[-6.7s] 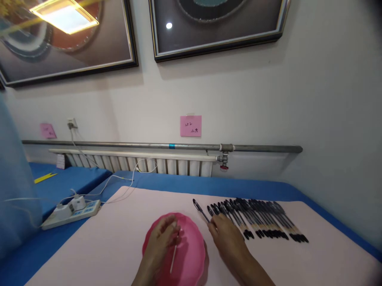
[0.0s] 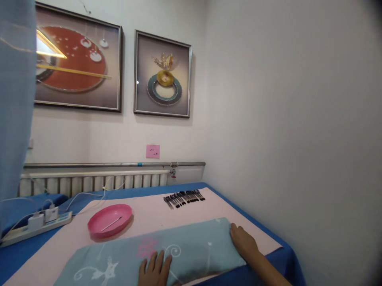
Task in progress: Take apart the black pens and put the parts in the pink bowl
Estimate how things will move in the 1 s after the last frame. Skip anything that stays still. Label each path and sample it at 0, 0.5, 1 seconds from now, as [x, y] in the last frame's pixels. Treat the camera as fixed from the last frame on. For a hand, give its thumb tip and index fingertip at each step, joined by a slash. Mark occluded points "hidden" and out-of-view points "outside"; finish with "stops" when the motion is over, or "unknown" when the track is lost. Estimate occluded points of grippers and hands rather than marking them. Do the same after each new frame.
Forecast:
light blue patterned towel: [158, 254] [160, 252] [164, 260]
right hand: [229, 233]/[231, 230] [232, 234]/[234, 230] [190, 237]/[188, 230]

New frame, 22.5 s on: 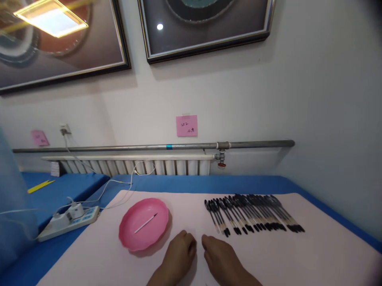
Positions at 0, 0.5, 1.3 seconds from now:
left hand: [191, 243]/[196, 248] [185, 226]/[178, 203] [161, 215]/[159, 202]
right hand: [213, 250]/[203, 250] [220, 225]/[217, 204] [233, 210]/[238, 190]

